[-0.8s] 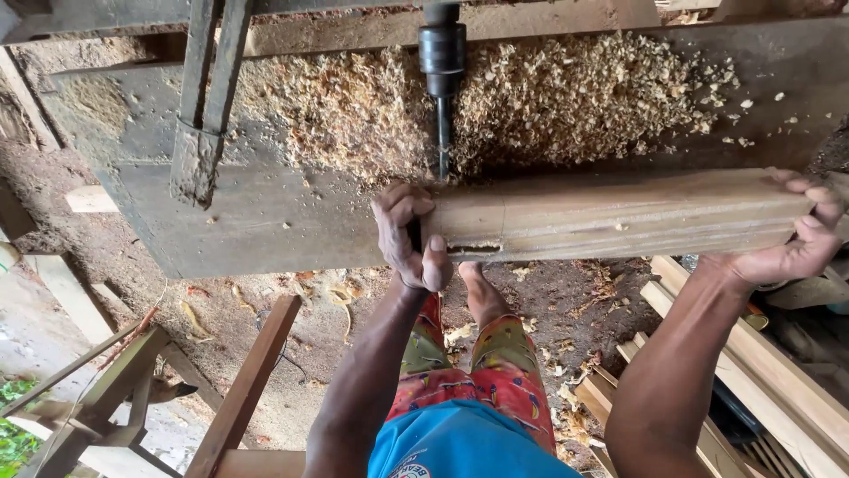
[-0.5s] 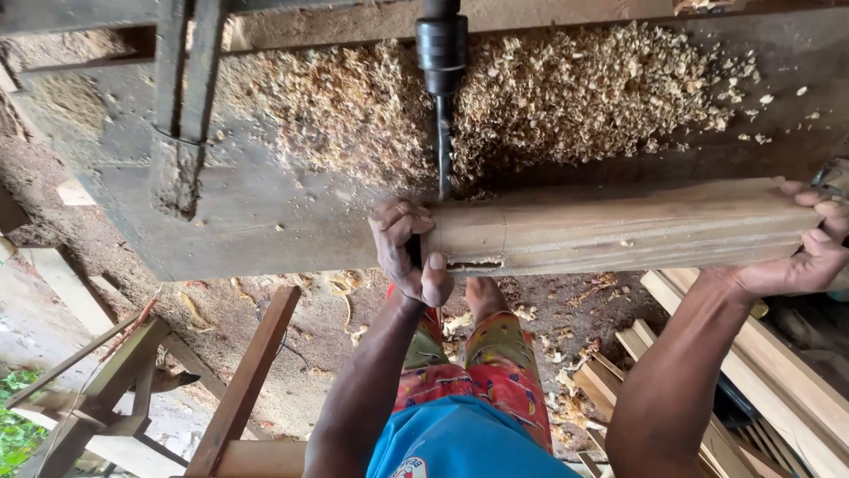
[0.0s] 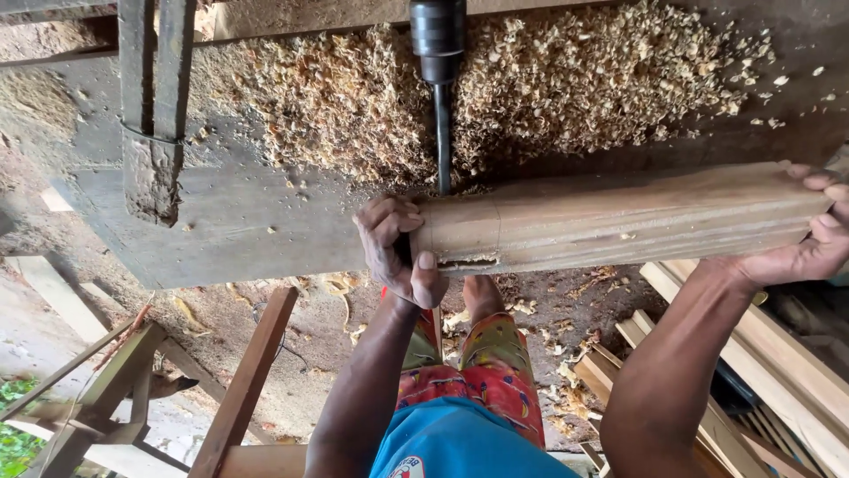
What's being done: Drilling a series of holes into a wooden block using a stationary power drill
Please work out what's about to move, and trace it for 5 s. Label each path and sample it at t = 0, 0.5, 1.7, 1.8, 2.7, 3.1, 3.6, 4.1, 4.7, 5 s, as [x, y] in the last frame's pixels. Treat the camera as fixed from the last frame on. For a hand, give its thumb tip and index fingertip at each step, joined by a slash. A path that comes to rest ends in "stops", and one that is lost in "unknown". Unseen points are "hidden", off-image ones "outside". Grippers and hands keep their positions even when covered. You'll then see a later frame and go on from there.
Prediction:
long wooden block with a slot: [616, 219] [592, 216] [562, 223] [567, 223] [604, 227] [586, 221] [569, 216] [554, 215] [573, 220] [571, 216]
left hand: [423, 255]/[420, 228] [396, 256]/[395, 230] [383, 258]/[374, 235] [393, 256]/[381, 234] [424, 256]/[418, 229] [405, 251]/[398, 217] [392, 248]/[383, 221] [377, 243]/[372, 213] [392, 245]/[381, 205] [396, 248]/[389, 214]
right hand: [823, 220]/[829, 200] [802, 216]/[807, 194] [652, 274]/[653, 222] [664, 268]/[662, 223] [691, 256]/[706, 226] [675, 258]/[686, 223] [662, 254]/[670, 223] [649, 260]/[655, 227] [669, 260]/[676, 225] [675, 263]/[680, 225]

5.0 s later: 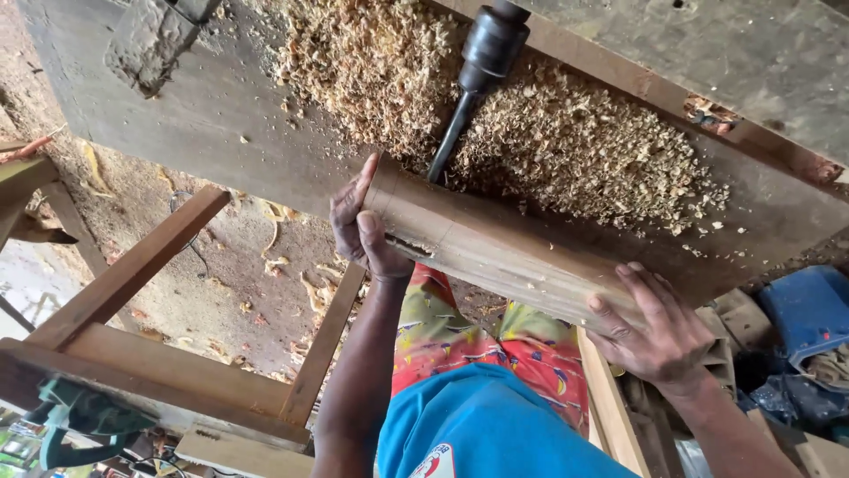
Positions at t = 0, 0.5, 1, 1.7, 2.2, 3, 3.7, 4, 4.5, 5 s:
long wooden block with a slot: [521, 256] [527, 262] [529, 259] [525, 252] [524, 259] [544, 263] [547, 257] [543, 253] [541, 258] [541, 249]
left hand: [362, 216]/[369, 181] [367, 221]/[374, 185] [372, 221]/[372, 183] [371, 215]/[376, 181] [373, 216]/[375, 180] [375, 209]/[376, 186] [368, 203]/[376, 164] [376, 209]/[374, 172] [380, 232]/[387, 185] [375, 216]/[385, 169]
right hand: [578, 326]/[596, 300] [584, 322]/[603, 302] [587, 321]/[606, 303] [583, 323]/[594, 298] [579, 328]/[596, 313] [598, 308]/[608, 296] [620, 297]/[617, 282] [599, 307]/[622, 271] [605, 301]/[623, 288] [601, 297]/[620, 280]

